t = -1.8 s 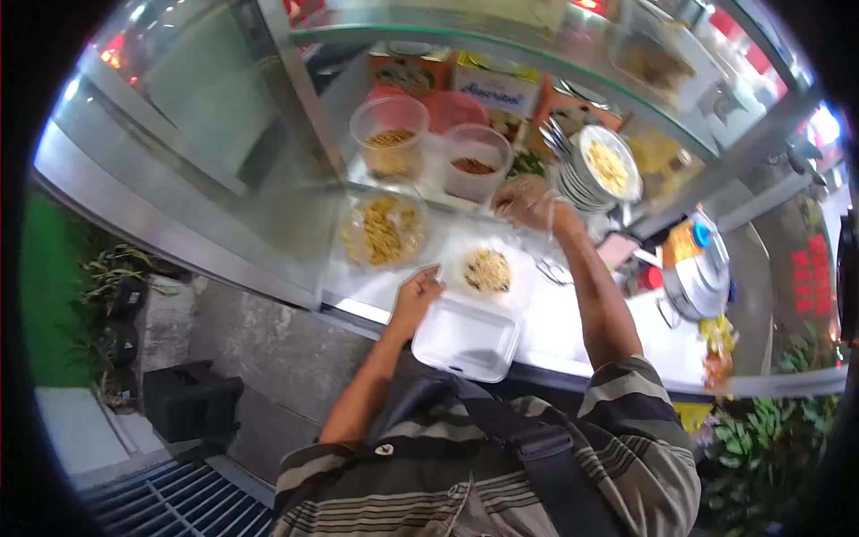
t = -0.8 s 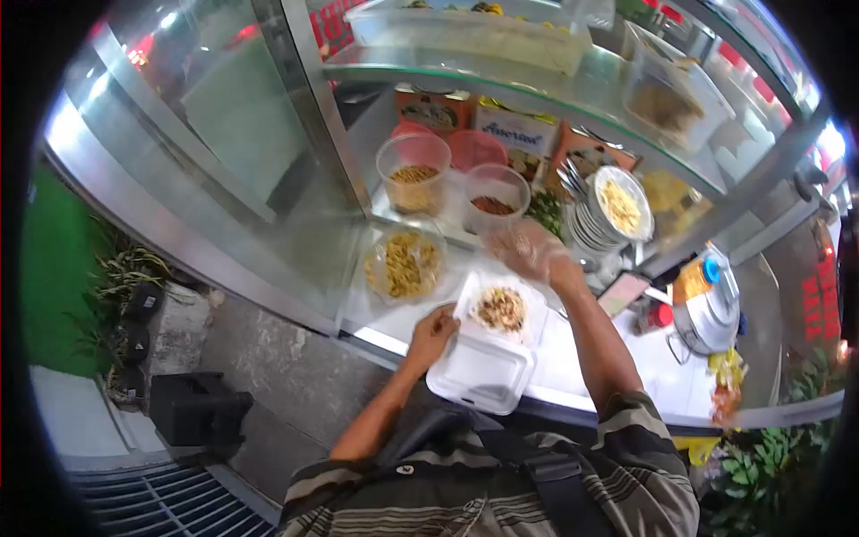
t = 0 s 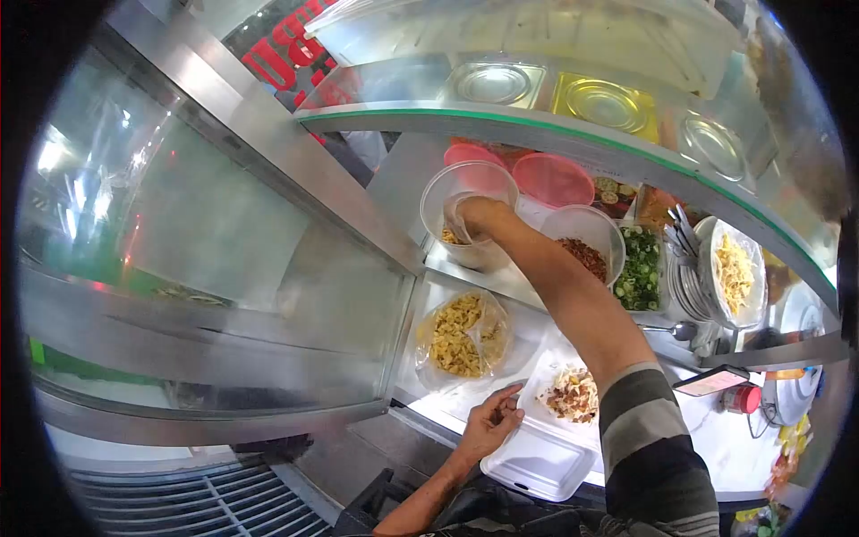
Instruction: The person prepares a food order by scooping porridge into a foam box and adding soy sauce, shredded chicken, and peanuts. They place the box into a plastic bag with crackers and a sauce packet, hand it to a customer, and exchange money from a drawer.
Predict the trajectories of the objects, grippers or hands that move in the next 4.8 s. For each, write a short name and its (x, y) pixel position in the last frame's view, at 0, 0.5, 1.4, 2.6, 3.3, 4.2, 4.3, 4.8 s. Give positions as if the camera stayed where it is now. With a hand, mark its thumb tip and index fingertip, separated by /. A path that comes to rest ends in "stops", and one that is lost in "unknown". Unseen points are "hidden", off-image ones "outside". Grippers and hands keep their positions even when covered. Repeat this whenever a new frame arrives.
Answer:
white foam takeaway box: (554, 423) (553, 432) (540, 465) (540, 465) (540, 465) (518, 426) (515, 427) (557, 429)
left hand: (522, 411)/(519, 385) (521, 413)/(520, 388) (437, 386)/(423, 378) (428, 392)/(427, 392) (550, 432)/(558, 402) (448, 426)/(450, 420) (442, 422)/(443, 417) (536, 443)/(531, 415)
right hand: (464, 233)/(468, 226) (509, 258)/(505, 251) (467, 385)/(464, 377) (445, 350)/(444, 335) (587, 405)/(584, 384) (646, 394)/(640, 387) (638, 395)/(630, 387) (579, 401)/(567, 390)

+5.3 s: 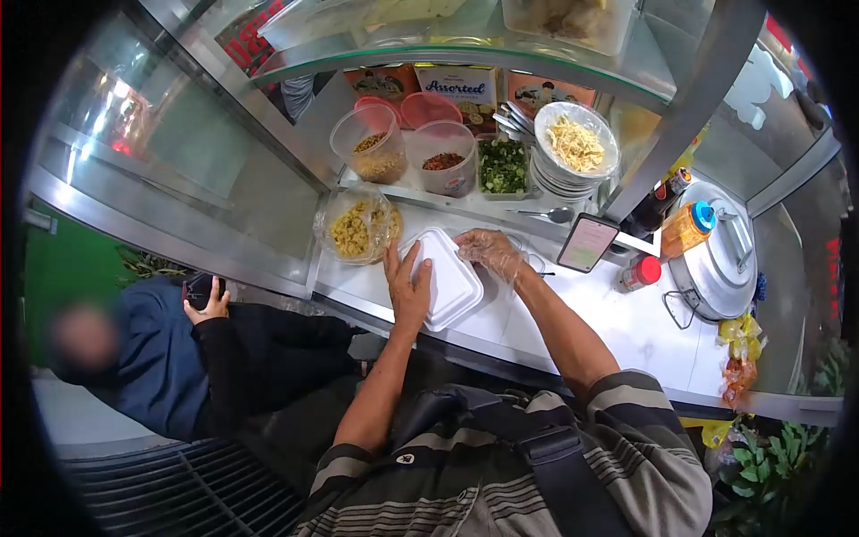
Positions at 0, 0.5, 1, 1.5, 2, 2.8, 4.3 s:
white foam takeaway box: (443, 279) (424, 282) (424, 282) (423, 280) (426, 282) (444, 275) (436, 281)
left hand: (429, 263)/(418, 243) (366, 268)/(383, 256) (368, 267)/(379, 251) (368, 267)/(379, 251) (370, 266)/(379, 250) (417, 245)/(410, 237) (466, 236)/(465, 232)
right hand: (458, 250)/(456, 244) (466, 252)/(466, 251) (474, 252)/(478, 250) (461, 268)/(462, 262) (474, 244)/(473, 245) (468, 253)/(465, 246) (481, 292)/(483, 249)

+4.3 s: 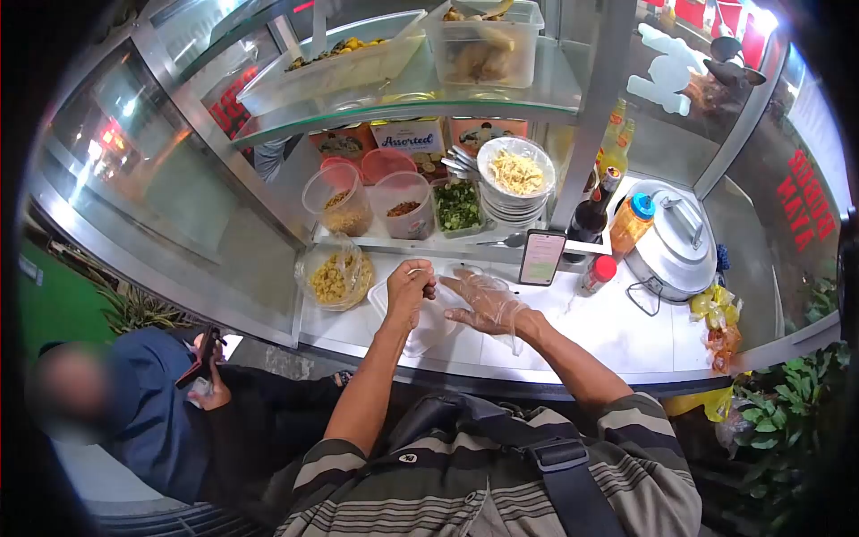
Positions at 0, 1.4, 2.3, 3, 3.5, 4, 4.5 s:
left hand: (431, 268)/(430, 265) (467, 297)/(467, 299) (448, 249)/(451, 249) (447, 241)/(438, 223) outside outside (148, 30)/outside
right hand: (451, 313)/(447, 276) (500, 283)/(478, 274) (498, 305)/(485, 289) (480, 239)/(484, 225) outside unknown

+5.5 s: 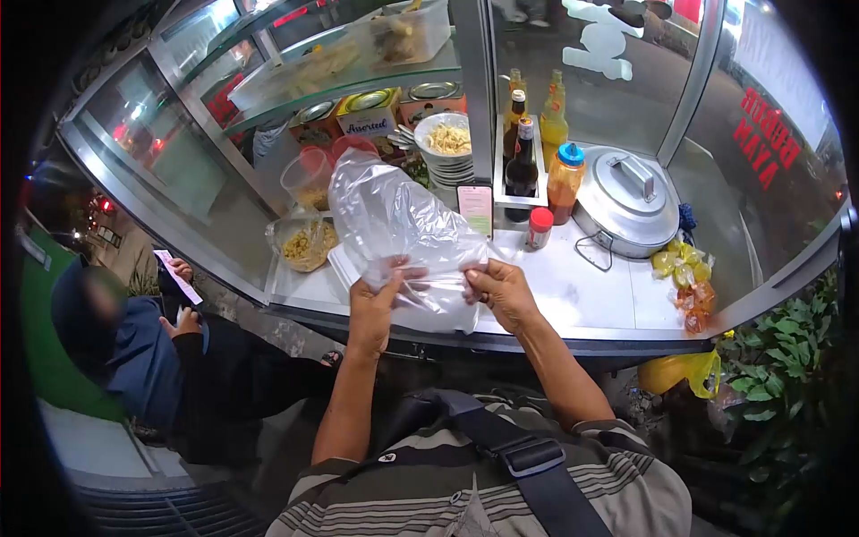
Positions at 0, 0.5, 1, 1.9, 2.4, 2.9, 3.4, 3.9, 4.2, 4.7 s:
white foam takeaway box: (349, 266) (349, 266) (349, 266) (349, 266) (349, 266) (378, 279) (643, 316) (587, 283) (576, 297) (588, 305)
clear plastic carrier bag: (409, 242) (476, 285) (493, 301) (396, 323) (351, 344) (391, 345) (540, 280) (580, 316) (578, 319) (585, 313)
left hand: (404, 272)/(412, 261) (459, 287)/(449, 270) (471, 284)/(487, 251) (348, 347)/(348, 343) (314, 334)/(314, 320) (351, 305)/(361, 288) (567, 218)/(560, 209) (625, 367)/(631, 331) (590, 252)/(576, 237) (606, 304)/(614, 281)
right hand: (469, 274)/(462, 272) (490, 297)/(495, 303) (504, 292)/(500, 279) (446, 288)/(446, 283) (398, 269)/(410, 253) (378, 272)/(398, 263) (661, 306)/(646, 293) (589, 272)/(583, 268) (580, 292)/(582, 286) (589, 314)/(588, 302)

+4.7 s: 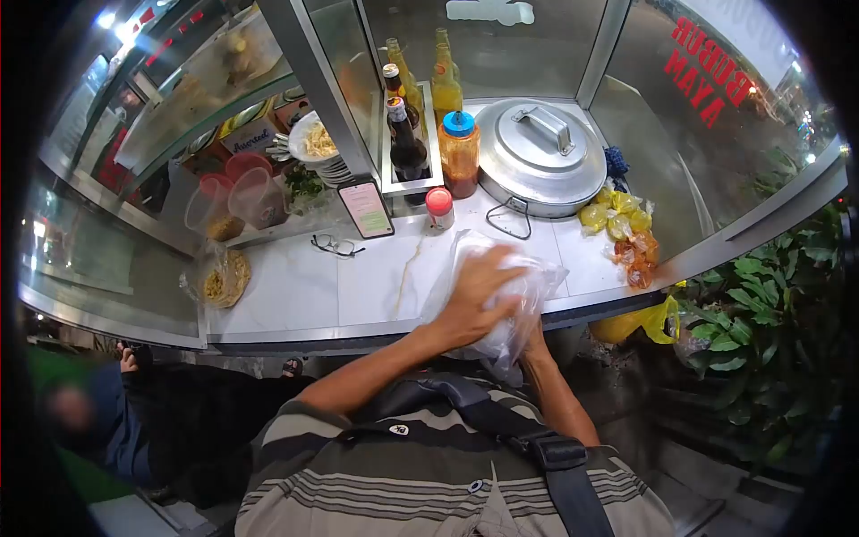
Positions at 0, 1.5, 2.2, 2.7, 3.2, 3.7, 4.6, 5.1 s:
white foam takeaway box: (499, 295) (458, 303) (459, 288) (452, 275) stops
clear plastic carrier bag: (499, 302) (457, 309) (439, 270) (463, 296) (471, 262) (462, 262) (447, 256) (455, 260)
red sauce packet: hidden hidden hidden hidden (629, 204) (455, 268) (439, 267) (590, 240)
left hand: (515, 297)/(521, 270) (453, 245)/(446, 230) (350, 206)/(363, 175) (372, 273)/(365, 286) (356, 223)/(381, 200) (353, 251)/(379, 208) (368, 269)/(386, 225) (348, 267)/(372, 220)
right hand: (507, 298)/(508, 281) (436, 305)/(448, 262) (458, 320)/(420, 275) (609, 231)/(607, 222) (633, 211)/(631, 208) (489, 235)/(490, 231) (454, 271)/(454, 258) (584, 234)/(594, 231)

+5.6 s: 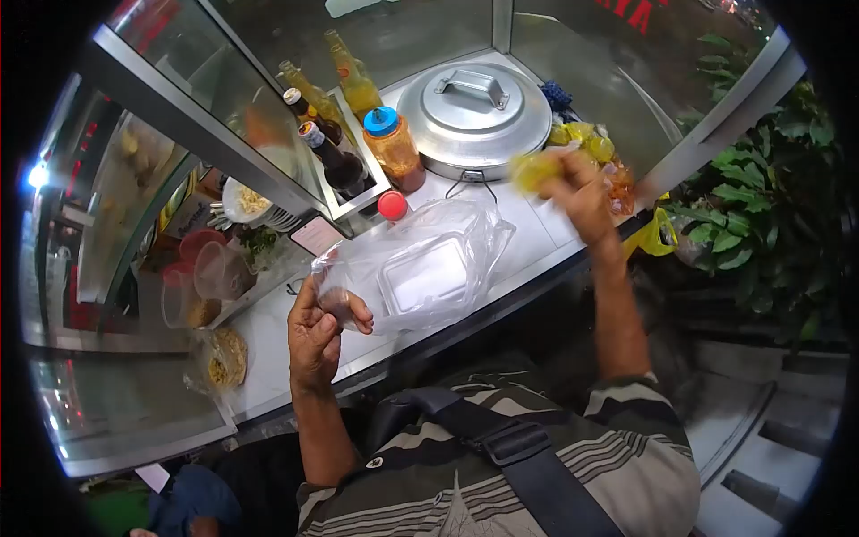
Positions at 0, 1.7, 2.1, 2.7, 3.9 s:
clear plastic carrier bag: (416, 268) (408, 283) (445, 271) (298, 379) hidden
yellow broth packet: (534, 172) (412, 267) (412, 267) hidden hidden
small bag of pink crackers: hidden (638, 268) (672, 251) (369, 310) (369, 310)
left hand: (331, 316)/(334, 254) (322, 323)/(316, 297) (314, 323)/(316, 289) (241, 396)/(258, 339) unknown
right hand: (533, 184)/(533, 165) (646, 258)/(646, 255) (694, 251)/(695, 245) (241, 320)/(233, 290) unknown

